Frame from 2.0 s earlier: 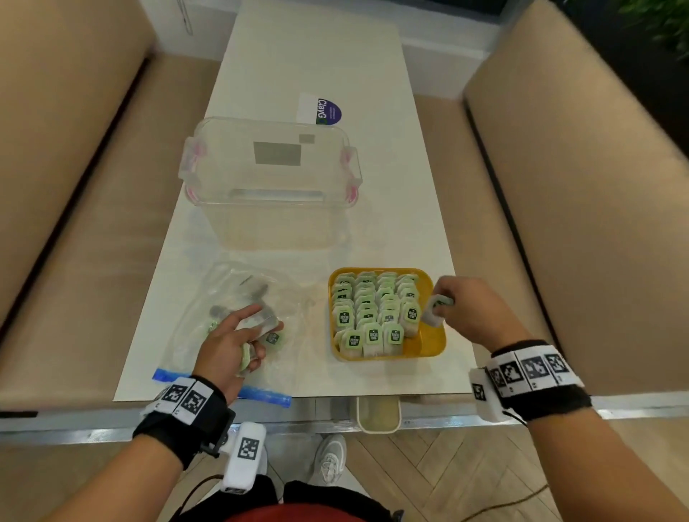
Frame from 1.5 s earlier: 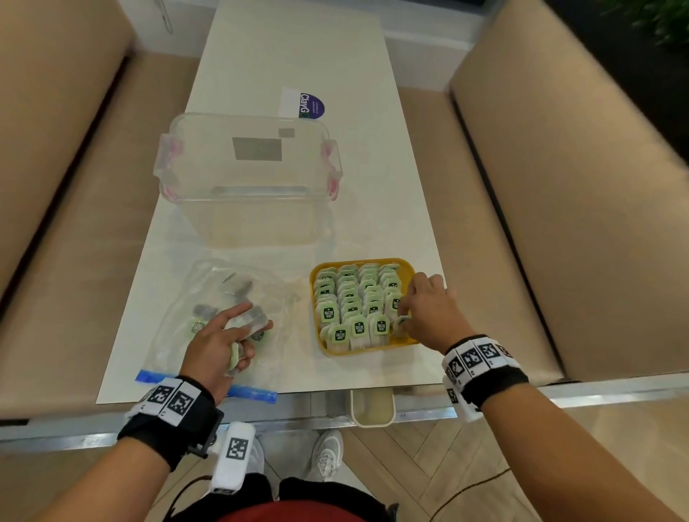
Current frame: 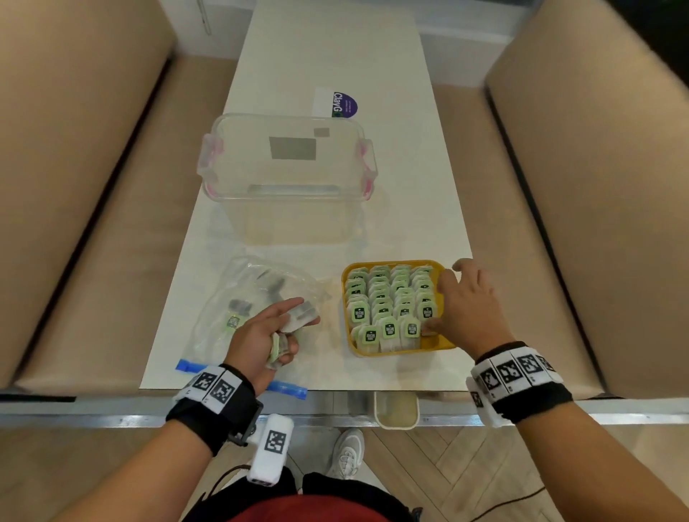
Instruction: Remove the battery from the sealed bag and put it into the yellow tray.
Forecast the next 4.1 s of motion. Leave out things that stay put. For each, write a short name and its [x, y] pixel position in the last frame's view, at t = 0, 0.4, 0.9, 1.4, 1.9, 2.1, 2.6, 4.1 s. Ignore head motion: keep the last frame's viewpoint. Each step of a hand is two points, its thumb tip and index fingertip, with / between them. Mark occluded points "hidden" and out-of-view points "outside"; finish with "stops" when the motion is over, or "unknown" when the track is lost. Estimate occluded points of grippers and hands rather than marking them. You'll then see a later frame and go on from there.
battery in green-white pack: [300, 314] [321, 327] [451, 316] [433, 328] [430, 329] [430, 324] stops
battery in green-white pack: [277, 347] [299, 350] [316, 362] [322, 362] [320, 364] [320, 362] [319, 361] [336, 308]
left hand: [289, 317]/[302, 304] [312, 311]/[330, 320] [344, 330]/[355, 314] [350, 331]/[362, 316] [348, 332]/[360, 316] [348, 331]/[360, 317] [344, 323]/[358, 318] [315, 306]/[333, 300]
right hand: [421, 329]/[439, 288] [322, 340]/[316, 324] [454, 313]/[446, 312] [450, 317]/[435, 323] [434, 347]/[442, 309] [440, 343]/[442, 318] [432, 333]/[442, 322] [337, 305]/[348, 305]

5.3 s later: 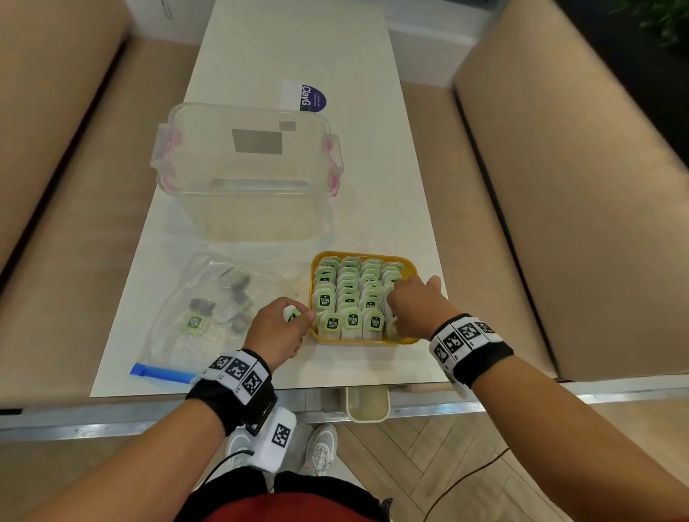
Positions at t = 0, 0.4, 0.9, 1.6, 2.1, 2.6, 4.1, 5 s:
battery in green-white pack: [292, 313] [291, 314] [290, 314] [297, 312] [352, 299] [395, 329] [393, 324] [388, 318]
left hand: [311, 311]/[307, 314] [310, 311]/[307, 314] [309, 314]/[307, 315] [295, 316]/[306, 296] [334, 323]/[328, 290] [330, 336]/[329, 324] stops
right hand: [406, 315]/[405, 314] [397, 326]/[395, 301] [396, 321]/[399, 305] [360, 285]/[371, 281] [348, 290]/[352, 290] [410, 317]/[388, 324] [406, 318]/[394, 330] [400, 318]/[390, 296]

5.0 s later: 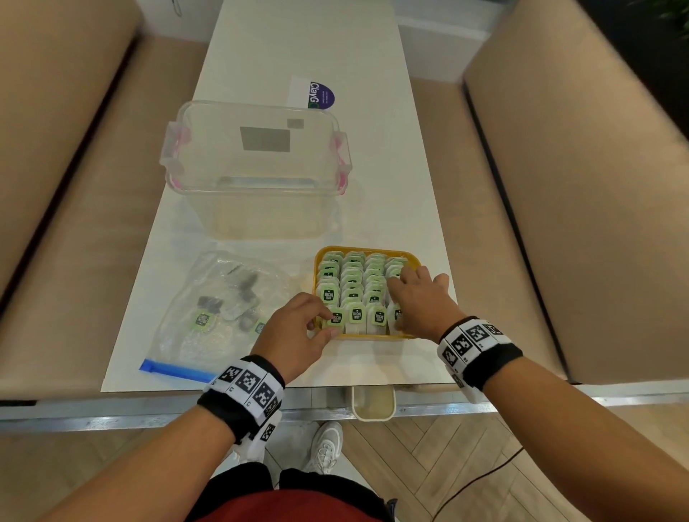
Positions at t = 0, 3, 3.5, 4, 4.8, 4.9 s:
clear zip bag with blue seal: [216, 313] [192, 305] [214, 314] [206, 299] [187, 282] [200, 278]
right hand: [407, 318]/[397, 296] [221, 250]/[222, 273] [256, 259]/[253, 266] [227, 274]/[230, 274] [241, 265]/[243, 259] [248, 264]/[250, 256]

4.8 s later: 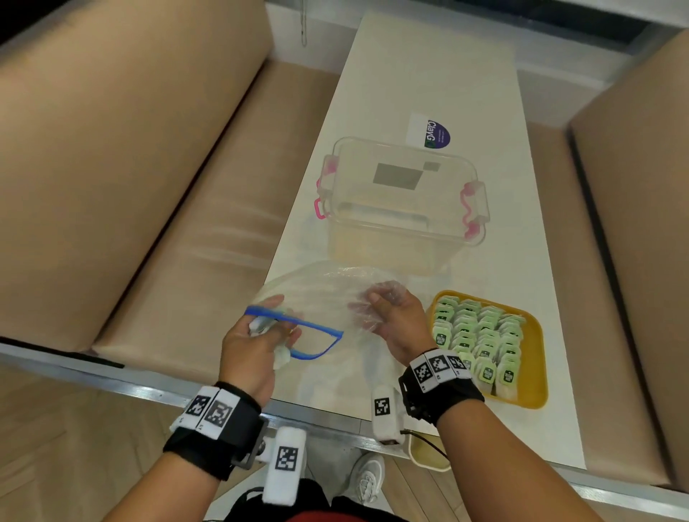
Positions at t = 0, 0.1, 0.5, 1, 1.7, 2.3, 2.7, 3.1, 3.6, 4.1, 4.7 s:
clear zip bag with blue seal: [323, 305] [328, 301] [330, 308] [356, 316] stops
battery in green-white pack: hidden [273, 372] [259, 367] [346, 355] [488, 343] [476, 372] [469, 371] [468, 367] [478, 372] [478, 372] hidden
battery in green-white pack: hidden hidden hidden hidden [375, 357] [388, 370] [393, 376] [394, 376] [408, 379] [411, 363] [479, 348]
battery in green-white pack: hidden [286, 337] [277, 320] [355, 322] [392, 339] [406, 353] [411, 360] [412, 360] hidden hidden [418, 360]
left hand: [295, 321]/[283, 301] [295, 340]/[290, 320] [285, 331]/[280, 300] [349, 311]/[357, 302] [388, 329]/[396, 323] [401, 341]/[413, 336] [406, 347]/[417, 343] [405, 347]/[416, 345] [404, 336]/[433, 341] [402, 340]/[431, 344] [401, 339]/[421, 342]
right hand: [369, 296]/[374, 292] [373, 296]/[377, 289] [364, 294]/[375, 261] [382, 369]/[369, 342] [498, 340]/[506, 340] [480, 374]/[483, 368] [478, 373]/[476, 368] [472, 364]/[477, 343] [409, 405]/[400, 369] [417, 394]/[411, 386] [494, 337]/[491, 335]

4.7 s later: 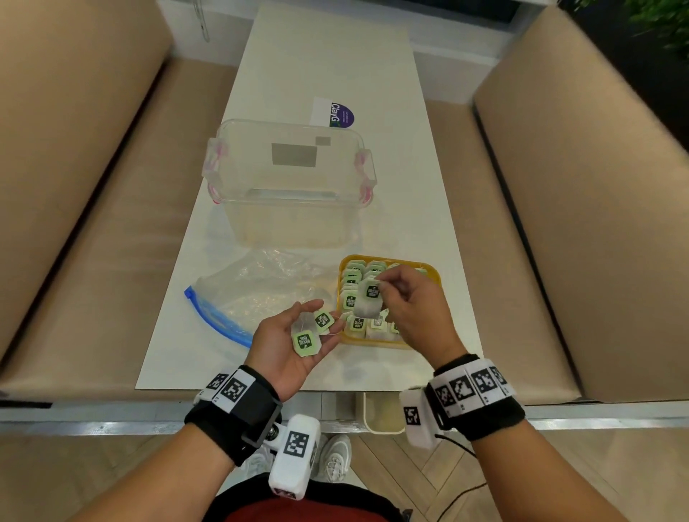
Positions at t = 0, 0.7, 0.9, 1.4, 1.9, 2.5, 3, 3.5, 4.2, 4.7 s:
battery in green-white pack: [369, 297] [354, 323] [356, 321] hidden hidden hidden hidden hidden hidden hidden
battery in green-white pack: [305, 339] [298, 341] [297, 341] [316, 327] [391, 303] [399, 324] [397, 324] hidden hidden hidden
battery in green-white pack: [322, 321] [315, 323] [316, 323] [320, 305] [318, 314] [321, 322] [325, 324] [334, 320] [339, 317] [388, 324]
left hand: [302, 304]/[324, 304] [296, 307]/[318, 307] [295, 306]/[318, 308] [305, 304]/[321, 291] [313, 316]/[319, 296] [316, 322]/[321, 304] [319, 324]/[324, 306] [316, 313]/[336, 304] [321, 312]/[334, 299] [331, 320]/[338, 310]
right hand: [382, 285]/[377, 283] [365, 318]/[360, 317] [363, 319]/[360, 311] [306, 340]/[327, 341] [395, 319]/[409, 314] [407, 319]/[398, 320] [406, 319]/[396, 312] [351, 321]/[340, 304] [352, 314]/[345, 307] [399, 322]/[392, 318]

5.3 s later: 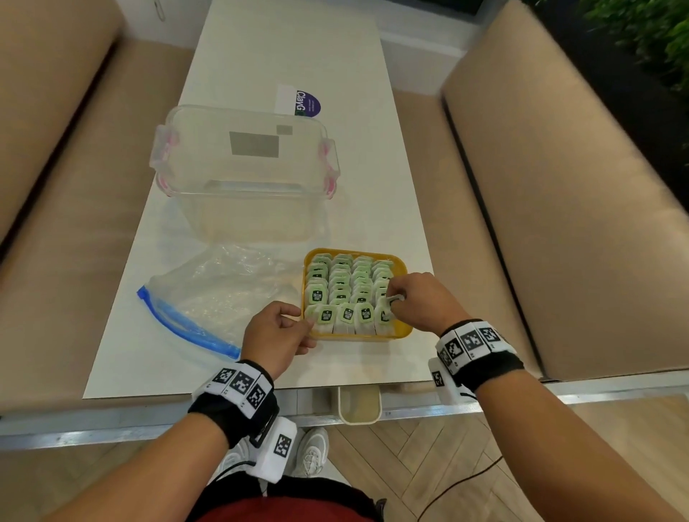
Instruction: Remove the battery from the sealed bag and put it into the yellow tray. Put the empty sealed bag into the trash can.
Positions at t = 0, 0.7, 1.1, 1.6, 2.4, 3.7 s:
clear zip bag with blue seal: [221, 295] [221, 295] [221, 295] [221, 295] [221, 295] [196, 337]
battery in green-white pack: [386, 308] [386, 320] [388, 318] [390, 320] [386, 322] [381, 322]
left hand: [312, 317]/[300, 314] [309, 319]/[299, 315] [308, 319]/[298, 316] [308, 319]/[298, 315] [308, 319]/[299, 316] [145, 318]/[134, 298]
right hand: [402, 304]/[389, 303] [398, 310]/[388, 315] [399, 311]/[385, 316] [397, 322]/[387, 315] [395, 313]/[384, 319] [215, 369]/[199, 328]

